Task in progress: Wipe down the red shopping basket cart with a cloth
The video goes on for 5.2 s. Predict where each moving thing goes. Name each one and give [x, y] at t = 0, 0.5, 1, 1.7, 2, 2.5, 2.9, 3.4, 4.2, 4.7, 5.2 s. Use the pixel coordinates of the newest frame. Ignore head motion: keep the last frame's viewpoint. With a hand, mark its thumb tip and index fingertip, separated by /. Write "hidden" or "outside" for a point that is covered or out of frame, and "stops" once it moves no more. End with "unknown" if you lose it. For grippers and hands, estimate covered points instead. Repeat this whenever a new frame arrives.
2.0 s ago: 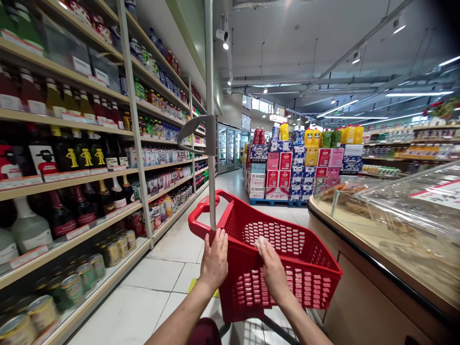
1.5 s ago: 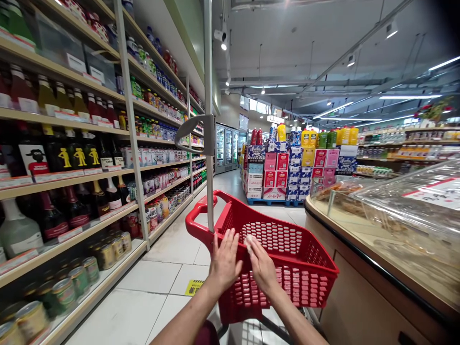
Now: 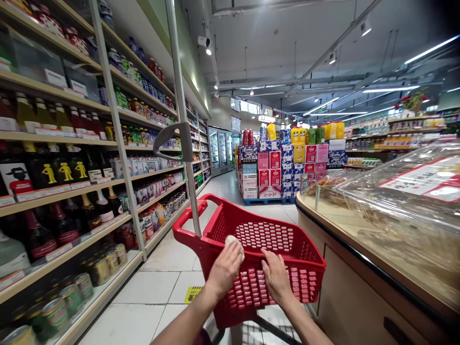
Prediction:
off-white patterned cloth: [233, 244] [248, 249] [238, 245] [222, 249] [249, 257] [238, 250] [263, 251] [276, 252] [304, 254] [270, 248] [270, 252]
left hand: [233, 259]/[241, 250] [242, 254]/[249, 246] [233, 252]/[241, 242] [214, 259]/[222, 238] [218, 263]/[224, 239] [223, 265]/[227, 241] [226, 264]/[228, 242] [236, 266]/[237, 245] [236, 268]/[235, 244] [234, 270]/[237, 245] [223, 265]/[227, 243]
right hand: [266, 264]/[262, 253] [271, 263]/[266, 253] [274, 266]/[268, 254] [229, 254]/[224, 239] [254, 256]/[245, 245] [241, 254]/[234, 244] [273, 264]/[261, 250] [279, 263]/[269, 248] [310, 270]/[298, 250] [289, 268]/[275, 251] [268, 273]/[258, 258]

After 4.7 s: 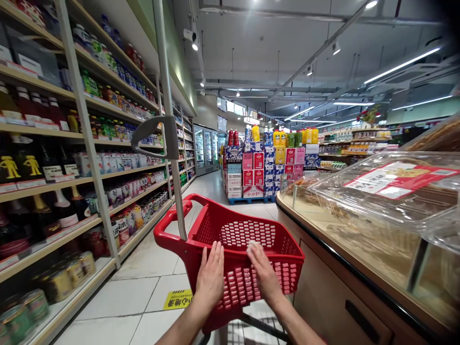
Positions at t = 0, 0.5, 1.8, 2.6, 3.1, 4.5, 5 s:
off-white patterned cloth: [252, 247] [252, 251] [193, 240] [244, 272] [266, 252] [238, 243] [258, 247]
left hand: [216, 272]/[220, 246] [205, 268]/[209, 245] [172, 260]/[178, 245] [216, 276]/[226, 252] [240, 279]/[248, 257] [209, 258]/[214, 237] [210, 266]/[214, 242]
right hand: [269, 266]/[257, 250] [250, 272]/[239, 258] [194, 265]/[184, 255] [247, 283]/[236, 272] [274, 281]/[262, 268] [245, 257]/[235, 246] [268, 256]/[257, 245]

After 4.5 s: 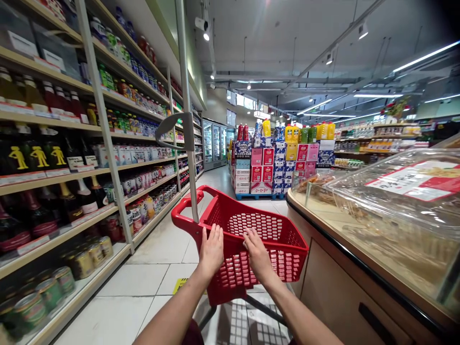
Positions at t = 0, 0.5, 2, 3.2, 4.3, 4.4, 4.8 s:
red shopping basket cart: [244, 245] [246, 252] [251, 257] [249, 253] [238, 250] [236, 249] [232, 248]
off-white patterned cloth: [248, 237] [268, 242] [216, 233] [232, 238] [272, 230] [252, 226] [251, 220]
left hand: [220, 249]/[224, 229] [220, 256]/[224, 234] [194, 239]/[196, 224] [200, 247]/[202, 231] [230, 234]/[225, 220] [234, 239]/[230, 222] [237, 252]/[241, 225]
right hand: [255, 250]/[245, 239] [278, 251]/[267, 240] [224, 248]/[217, 232] [236, 257]/[225, 244] [269, 245]/[257, 229] [259, 246]/[245, 230] [262, 239]/[251, 223]

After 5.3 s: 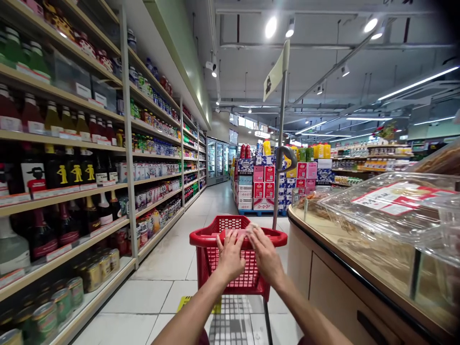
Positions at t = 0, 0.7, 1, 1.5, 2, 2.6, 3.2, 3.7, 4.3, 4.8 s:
off-white patterned cloth: [252, 230] [223, 230] [231, 228] [237, 234] [234, 229] [254, 235] [228, 228] [248, 237] [234, 232] [261, 236]
left hand: [239, 257]/[243, 234] [222, 232]/[227, 227] [235, 241]/[239, 227] [222, 243]/[234, 231] [230, 234]/[240, 227] [241, 241]/[251, 233] [230, 236]/[239, 226] [233, 244]/[245, 234] [237, 238]/[248, 231] [252, 242]/[259, 230]
right hand: [259, 248]/[249, 232] [258, 248]/[256, 228] [258, 244]/[258, 228] [260, 251]/[256, 236] [263, 246]/[259, 232] [266, 246]/[263, 229] [269, 240]/[266, 224] [274, 245]/[272, 230] [278, 247]/[276, 231] [267, 245]/[266, 228]

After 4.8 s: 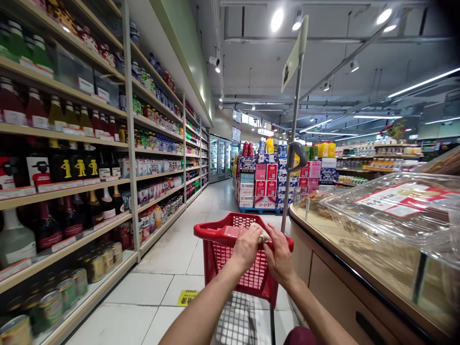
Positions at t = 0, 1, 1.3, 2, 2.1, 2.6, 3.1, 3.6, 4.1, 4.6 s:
red shopping basket cart: [241, 253] [239, 250] [237, 251] [240, 254] [240, 255] [239, 253] [236, 253] [236, 252] [232, 252] [232, 250]
off-white patterned cloth: [260, 235] [248, 239] [277, 233] [262, 237] [277, 237] [259, 238] [252, 235] [262, 230] [243, 236] [261, 242]
left hand: [251, 240]/[258, 228] [234, 246]/[233, 229] [235, 247]/[234, 230] [237, 247]/[235, 231] [238, 247]/[236, 231] [239, 246]/[236, 230] [240, 247]/[237, 230] [233, 246]/[230, 233] [234, 248]/[228, 237] [253, 256]/[243, 241]
right hand: [265, 244]/[265, 226] [253, 242]/[248, 232] [268, 236]/[264, 229] [260, 241]/[256, 233] [267, 239]/[263, 231] [262, 241]/[259, 231] [260, 238]/[255, 229] [255, 233]/[249, 226] [250, 239]/[241, 231] [266, 244]/[259, 237]

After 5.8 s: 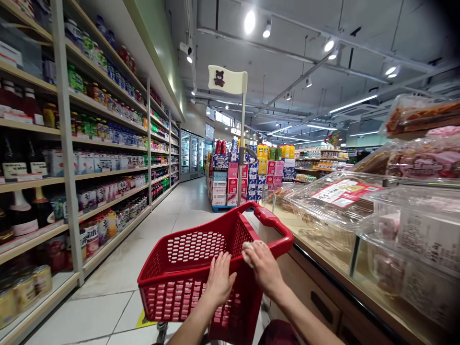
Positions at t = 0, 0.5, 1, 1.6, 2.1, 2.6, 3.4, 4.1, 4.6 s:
red shopping basket cart: [210, 270] [215, 272] [213, 271] [206, 271] [197, 269] [201, 272] [203, 267] [201, 261] [218, 248]
off-white patterned cloth: [248, 252] [259, 245] [262, 236] [253, 236] [264, 228] [257, 233] [237, 274] [246, 270] [236, 269]
left hand: [230, 276]/[230, 258] [220, 291]/[226, 262] [216, 288]/[224, 261] [201, 288]/[209, 263] [211, 279]/[214, 252] [210, 283]/[214, 256] [235, 274]/[240, 265] [232, 261]/[227, 251] [242, 266]/[241, 258]
right hand: [258, 254]/[252, 245] [261, 250]/[255, 244] [259, 242]/[254, 237] [253, 243]/[249, 239] [260, 249]/[255, 236] [256, 248]/[249, 238] [256, 254]/[254, 247] [252, 263]/[250, 266] [235, 279]/[240, 251]

